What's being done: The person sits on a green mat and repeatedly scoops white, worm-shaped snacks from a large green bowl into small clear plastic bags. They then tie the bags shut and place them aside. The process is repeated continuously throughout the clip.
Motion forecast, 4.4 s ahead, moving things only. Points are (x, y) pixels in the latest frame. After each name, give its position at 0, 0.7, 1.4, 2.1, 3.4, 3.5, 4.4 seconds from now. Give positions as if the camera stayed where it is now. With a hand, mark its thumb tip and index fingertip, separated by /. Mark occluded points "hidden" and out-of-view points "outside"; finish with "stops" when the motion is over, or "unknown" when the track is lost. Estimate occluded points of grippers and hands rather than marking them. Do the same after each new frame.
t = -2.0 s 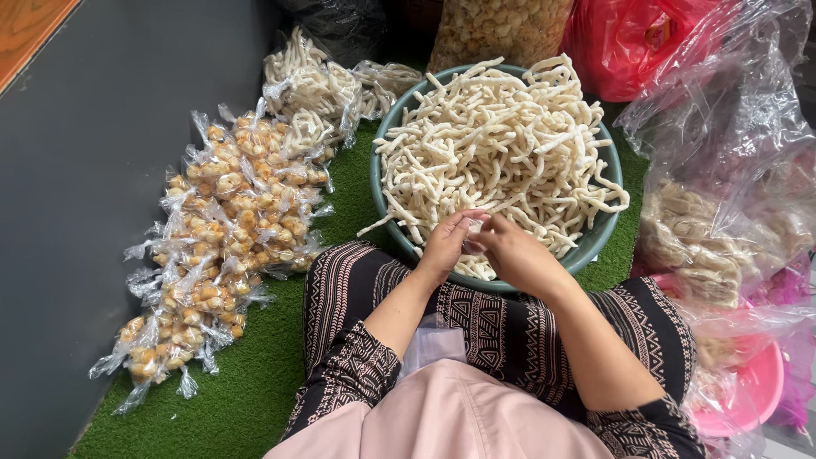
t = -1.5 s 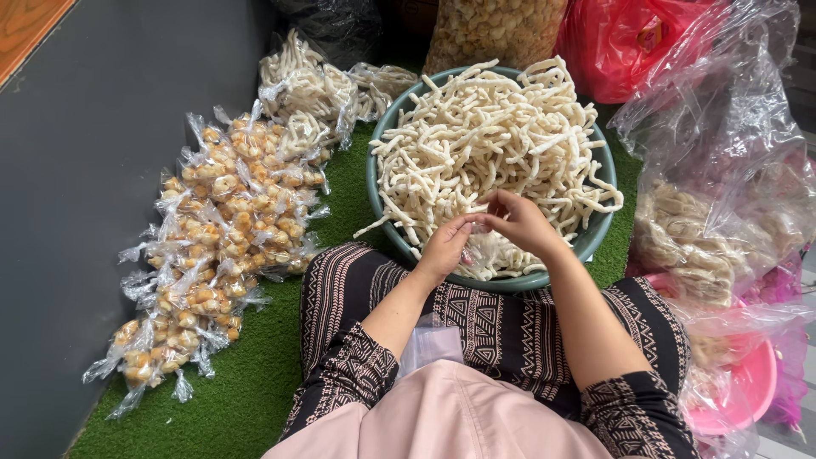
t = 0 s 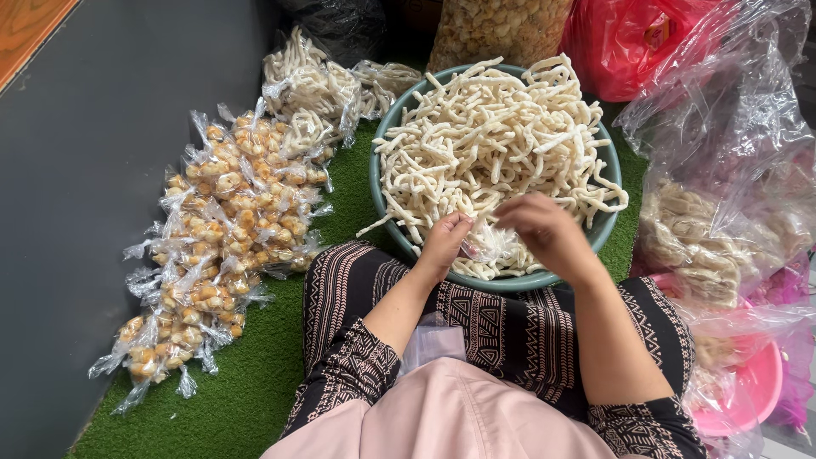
small clear plastic bag of white snacks: (488, 245) (479, 259) (478, 256) (485, 251) (469, 260) (466, 262) (489, 249)
left hand: (471, 218)/(477, 226) (478, 235)/(491, 222) (475, 231)/(482, 213) (474, 235)/(484, 211) (471, 217)/(476, 221) stops
right hand: (513, 235)/(497, 228) (477, 239)/(471, 228) (481, 232)/(483, 223) (483, 199)/(484, 176) (483, 254)/(475, 240) (474, 253)/(467, 246) (506, 185)/(510, 174)

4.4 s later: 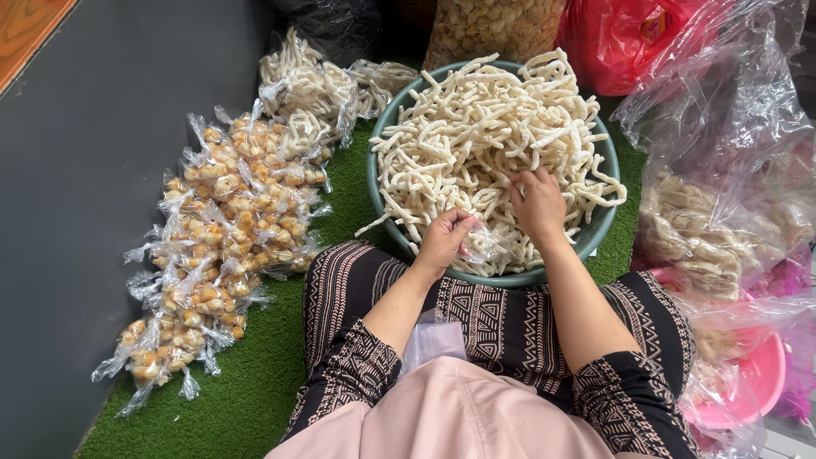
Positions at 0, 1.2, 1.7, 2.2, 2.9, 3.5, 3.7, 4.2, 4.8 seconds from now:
small clear plastic bag of white snacks: (490, 246) (477, 261) (474, 262) (485, 246) (501, 229) (502, 233) (566, 193) (521, 224) (503, 233)
left hand: (473, 218)/(477, 223) (476, 219)/(481, 223) (476, 223)/(480, 227) (472, 214)/(475, 209) (490, 253)/(498, 229) (486, 242)/(488, 209) (474, 222)/(471, 196) (501, 268)/(493, 207) (502, 259)/(508, 232)
right hand: (505, 182)/(509, 171) (491, 253)/(467, 250) (489, 259)/(476, 260) (500, 225)/(500, 212) (517, 212)/(520, 197) (520, 210)/(523, 210) (598, 199)/(599, 181) (555, 187)/(543, 180) (518, 206)/(511, 198)

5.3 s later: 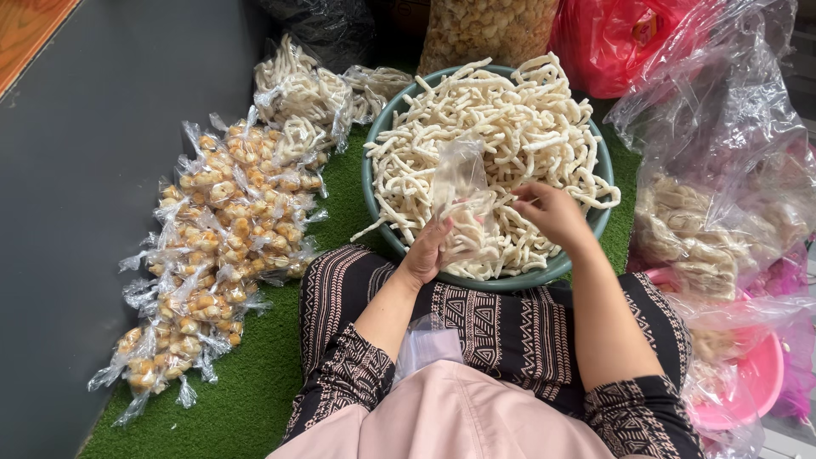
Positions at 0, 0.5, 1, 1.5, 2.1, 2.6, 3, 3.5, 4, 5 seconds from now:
small clear plastic bag of white snacks: (462, 210) (444, 203) (439, 201) (435, 200) (465, 214) (428, 195) (435, 198) (436, 201) (489, 225) (480, 234)
white worm-shaped snack stick: hidden hidden hidden hidden hidden hidden hidden (501, 175) (527, 166) hidden
left hand: (451, 219)/(464, 200) (422, 202)/(453, 189) (415, 201)/(443, 186) (411, 199)/(441, 184) (449, 211)/(459, 191) (429, 216)/(435, 185) (449, 223)/(446, 195) (427, 210)/(442, 190) (468, 237)/(476, 206) (490, 247)/(481, 199)
right hand: (512, 202)/(512, 188) (512, 195)/(516, 188) (530, 185)/(531, 179) (487, 208)/(478, 201) (551, 179)/(556, 172) (514, 217)/(518, 208) (487, 186)/(501, 165) (503, 177)/(505, 177) (548, 179)/(551, 169) (502, 217)/(499, 207)

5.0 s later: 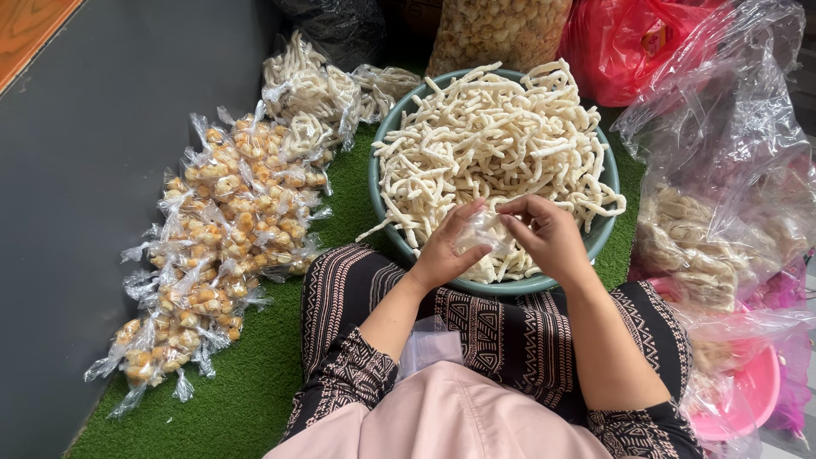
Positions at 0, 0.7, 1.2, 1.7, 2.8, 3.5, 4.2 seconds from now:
small clear plastic bag of white snacks: (482, 237) (473, 258) (468, 261) (466, 263) (486, 240) (471, 252) (472, 253)
left hand: (491, 251)/(484, 203) (474, 232)/(469, 224) (471, 238)/(464, 235) (474, 237)/(469, 232) (475, 230)/(477, 210) (469, 218)/(466, 215) (475, 236)/(479, 214)
right hand: (504, 221)/(501, 211) (483, 232)/(479, 224) (478, 242)/(477, 234) (480, 264)/(476, 255) (497, 213)/(501, 210) (479, 243)/(478, 231) (475, 248)/(481, 243)

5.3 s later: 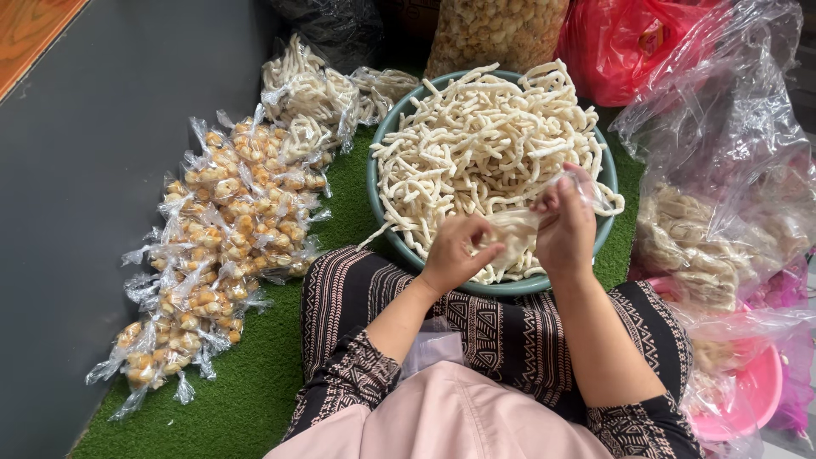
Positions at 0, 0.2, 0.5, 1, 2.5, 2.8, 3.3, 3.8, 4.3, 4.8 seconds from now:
small clear plastic bag of white snacks: (516, 233) (492, 222) (403, 170) (479, 202) (480, 255) (479, 256) (476, 249) (468, 259) (493, 232) (429, 70)
left hand: (503, 249)/(489, 237) (496, 232)/(523, 240) (437, 203)/(456, 195) (447, 209)/(444, 183) (468, 229)/(465, 217) (479, 230)/(466, 209) (465, 216)/(461, 215) (461, 229)/(457, 237) (476, 234)/(482, 214) (399, 158)/(388, 135)
right hand: (561, 183)/(562, 169) (500, 227)/(498, 221) (448, 256)/(449, 248) (459, 250)/(456, 243) (477, 225)/(477, 215) (477, 227)/(471, 217) (478, 222)/(480, 198) (462, 237)/(463, 220) (505, 205)/(496, 207) (526, 178)/(522, 159)

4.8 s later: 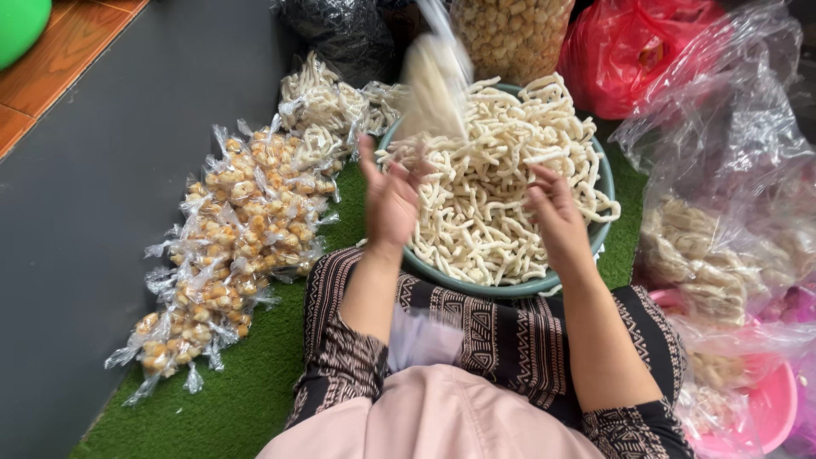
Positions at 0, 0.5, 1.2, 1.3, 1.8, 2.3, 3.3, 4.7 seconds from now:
small clear plastic bag of white snacks: (436, 84) (365, 97) stops
small empty clear plastic bag: hidden hidden (425, 288) (434, 283) (505, 200) (512, 218) (528, 249) (471, 241)
stack of clear plastic bags: (425, 342) (424, 343) (423, 336) (426, 338) (445, 344) stops
left hand: (406, 166)/(397, 145) (377, 158)/(367, 130) (435, 266)/(449, 241) (442, 267)/(450, 244) (449, 285)/(455, 273) (456, 229)/(478, 218) (486, 255)/(484, 257) (475, 244)/(459, 255)
right hand: (531, 189)/(528, 170) (409, 329)/(413, 309) (443, 266)/(434, 263) (450, 247)/(443, 247) (567, 171)/(559, 176) (549, 195)/(539, 201) (556, 213)/(547, 219) (494, 229)/(504, 232)

